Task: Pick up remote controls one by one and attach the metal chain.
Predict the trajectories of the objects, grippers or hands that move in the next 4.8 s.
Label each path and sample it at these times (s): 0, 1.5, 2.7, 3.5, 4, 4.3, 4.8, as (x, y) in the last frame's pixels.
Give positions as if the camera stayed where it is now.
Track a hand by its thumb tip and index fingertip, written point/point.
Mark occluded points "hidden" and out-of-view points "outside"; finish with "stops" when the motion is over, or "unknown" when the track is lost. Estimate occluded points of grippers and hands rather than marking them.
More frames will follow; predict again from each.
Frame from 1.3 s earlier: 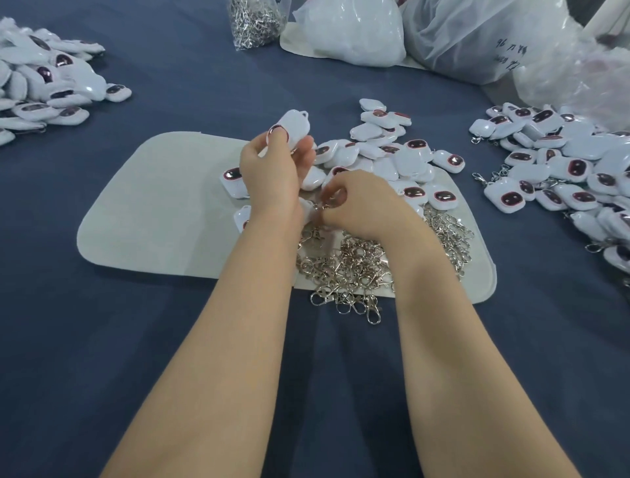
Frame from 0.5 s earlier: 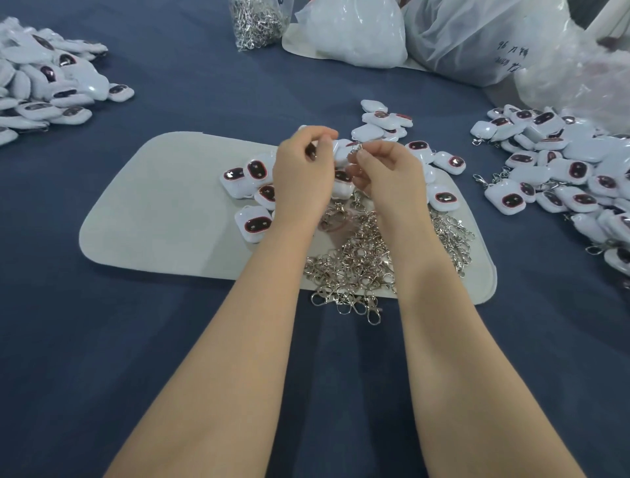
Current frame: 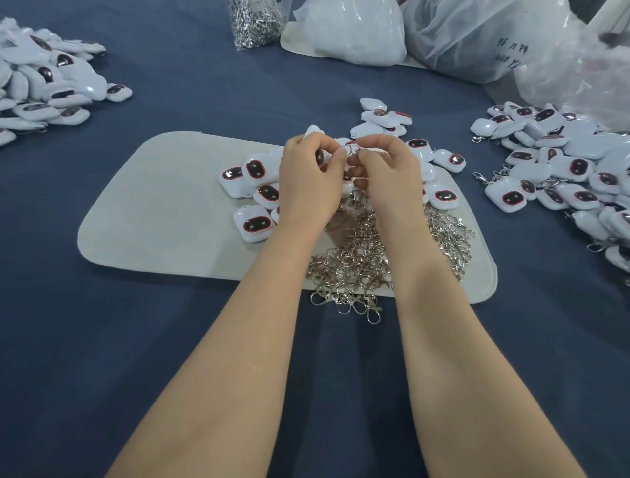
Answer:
white remote control with dark red button panel: (317, 147) (323, 152) (326, 153) (326, 154) (328, 153) (325, 153) (322, 143)
right hand: (364, 157)/(358, 143) (350, 154)/(353, 152) (351, 156)/(352, 149) (348, 161)/(352, 155) (352, 159)/(356, 153) (346, 160)/(350, 154) (347, 163)/(350, 156)

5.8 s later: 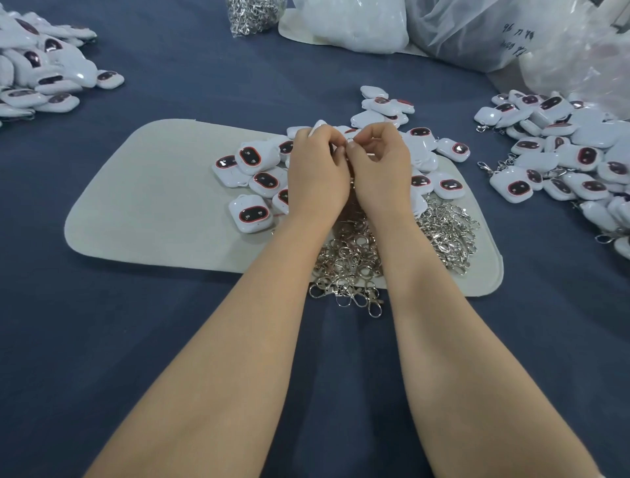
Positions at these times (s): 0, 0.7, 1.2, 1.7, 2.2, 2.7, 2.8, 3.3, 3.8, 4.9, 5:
white remote control with dark red button panel: (320, 129) (320, 123) (318, 122) (319, 123) (321, 123) (320, 116) (319, 117) (318, 117) (319, 118) (314, 113) (314, 113)
left hand: (332, 144)/(341, 141) (330, 141)/(335, 143) (336, 135)/(340, 137) (329, 134)/(335, 137) (327, 135)/(332, 140) (343, 138)/(344, 137) (341, 138)/(343, 136) (332, 137)/(336, 138) (332, 135)/(333, 137) stops

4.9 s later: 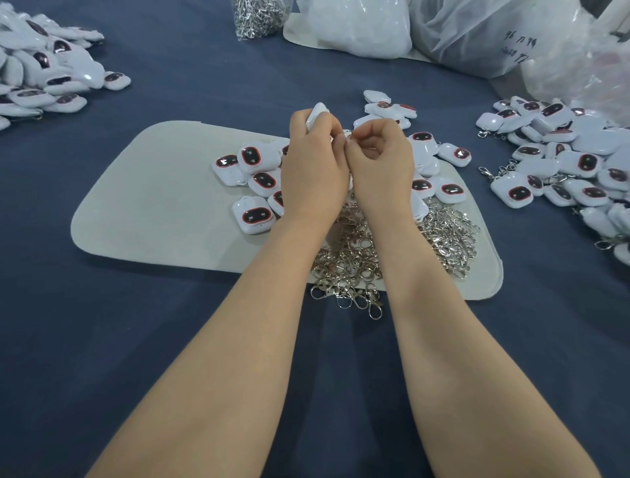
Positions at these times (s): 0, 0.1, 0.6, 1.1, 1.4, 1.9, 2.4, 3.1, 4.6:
white remote control with dark red button panel: (318, 116) (318, 116) (318, 117) (317, 119) (318, 120) (318, 121) (315, 122) (343, 142) (328, 138)
metal keychain with clasp: (348, 137) (348, 137) (348, 138) (347, 139) (348, 139) (348, 138) (344, 140) (369, 140) (352, 132)
left hand: (334, 135)/(337, 136) (335, 134)/(337, 138) (335, 134)/(337, 137) (334, 138)/(338, 139) (333, 138)/(338, 140) (334, 139)/(338, 140) (330, 138)/(334, 140) (353, 143)/(346, 126) (331, 132)/(324, 127)
right hand: (350, 142)/(355, 134) (350, 142)/(356, 133) (350, 143)/(356, 135) (348, 146)/(353, 139) (353, 146)/(353, 140) (350, 147)/(355, 141) (348, 148)/(349, 140) (376, 148)/(375, 140) (356, 138)/(353, 127)

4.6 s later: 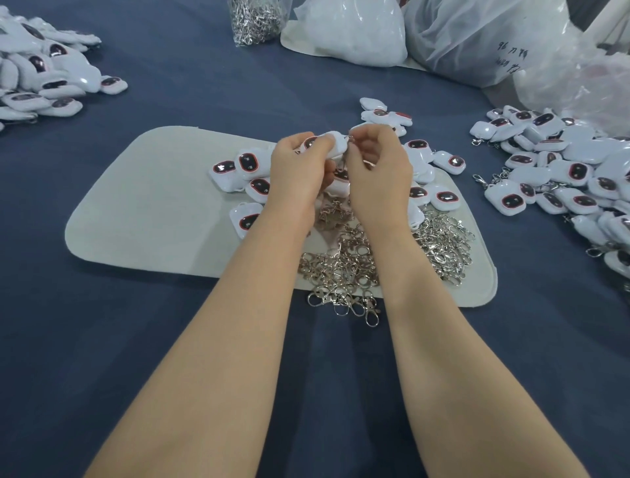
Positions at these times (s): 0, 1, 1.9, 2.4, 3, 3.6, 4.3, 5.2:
white remote control with dark red button panel: (325, 146) (326, 142) (332, 130) (334, 145) (332, 136) (324, 139) (332, 136) (335, 130)
left hand: (329, 139)/(321, 135) (317, 136)/(322, 133) (334, 121)/(328, 105) (326, 138)/(325, 140) (328, 129)/(322, 114) (319, 126)/(312, 119) (325, 134)/(317, 121) (332, 124)/(331, 110)
right hand: (353, 145)/(350, 135) (348, 146)/(347, 137) (357, 149)/(349, 143) (364, 141)/(362, 135) (363, 149)/(355, 148) (358, 150)/(349, 145) (363, 139)/(362, 137) (367, 146)/(361, 150)

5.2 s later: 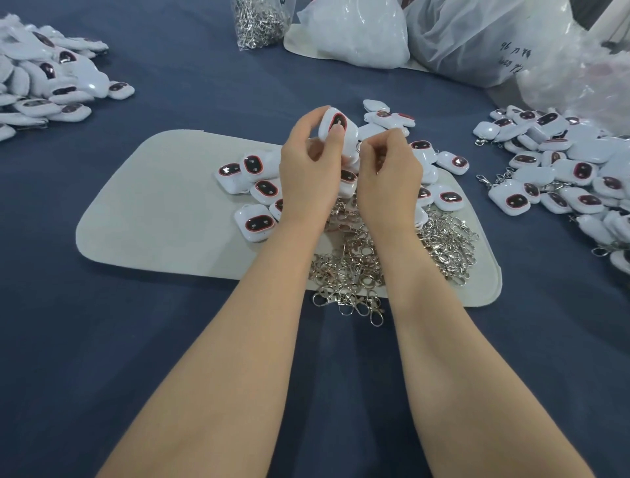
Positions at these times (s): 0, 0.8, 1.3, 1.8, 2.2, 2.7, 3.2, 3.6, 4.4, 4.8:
white remote control with dark red button panel: (339, 132) (435, 119) (476, 189) stops
metal keychain with clasp: (359, 148) (405, 138) (492, 182) stops
white remote control with dark red button panel: (348, 183) (348, 183) (342, 179) (349, 131) (315, 130) (319, 140) (330, 145) (322, 144) (318, 140) (315, 134)
metal keychain with clasp: hidden hidden hidden hidden (331, 193) (355, 190) (363, 154) (348, 145) (356, 149) (348, 144)
left hand: (335, 126)/(334, 112) (323, 125)/(321, 108) (301, 140)/(304, 125) (324, 109)/(335, 142) (316, 140)/(289, 123) (324, 139)/(303, 136) (359, 148)/(363, 147) (339, 144)/(345, 147) (345, 148)/(344, 143) (334, 144)/(340, 143)
right hand: (370, 147)/(364, 152) (433, 134)/(416, 139) (331, 187)/(341, 170) (342, 137)/(364, 116) (335, 183)/(339, 178) (363, 164)/(353, 154) (369, 146)/(369, 132) (355, 150)/(353, 137) (366, 142)/(359, 141) (357, 148)/(349, 139)

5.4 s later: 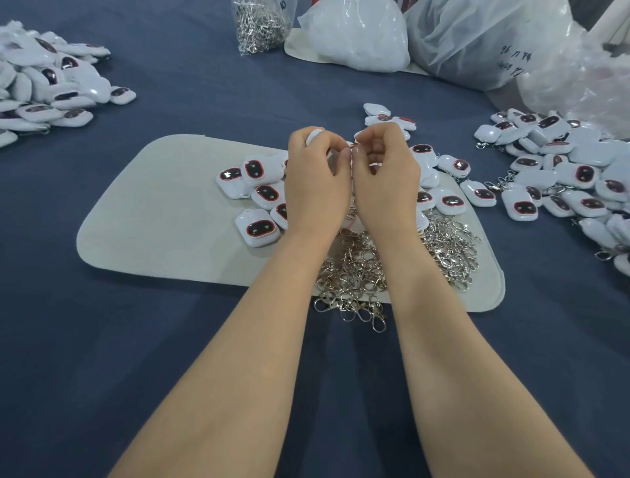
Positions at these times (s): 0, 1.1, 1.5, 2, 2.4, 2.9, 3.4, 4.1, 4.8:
white remote control with dark red button panel: (317, 139) (317, 139) (317, 140) (315, 140) (315, 138) (315, 134) (313, 137) (327, 150) (321, 150)
metal keychain with clasp: (351, 148) (351, 150) (351, 153) (347, 154) (348, 150) (349, 148) (349, 148) (354, 156) (345, 166)
left hand: (339, 150)/(344, 148) (337, 153)/(341, 152) (337, 152)/(341, 153) (333, 151)/(337, 153) (334, 151)/(340, 153) (334, 148)/(340, 150) (334, 150)/(343, 150) (336, 146)/(317, 131) (329, 144)/(314, 125)
right hand: (362, 152)/(357, 142) (359, 155)/(358, 146) (356, 154)/(359, 147) (352, 160)/(354, 152) (350, 158)/(355, 148) (349, 154)/(354, 146) (354, 156)/(356, 148) (361, 157)/(359, 154) (356, 161)/(355, 160)

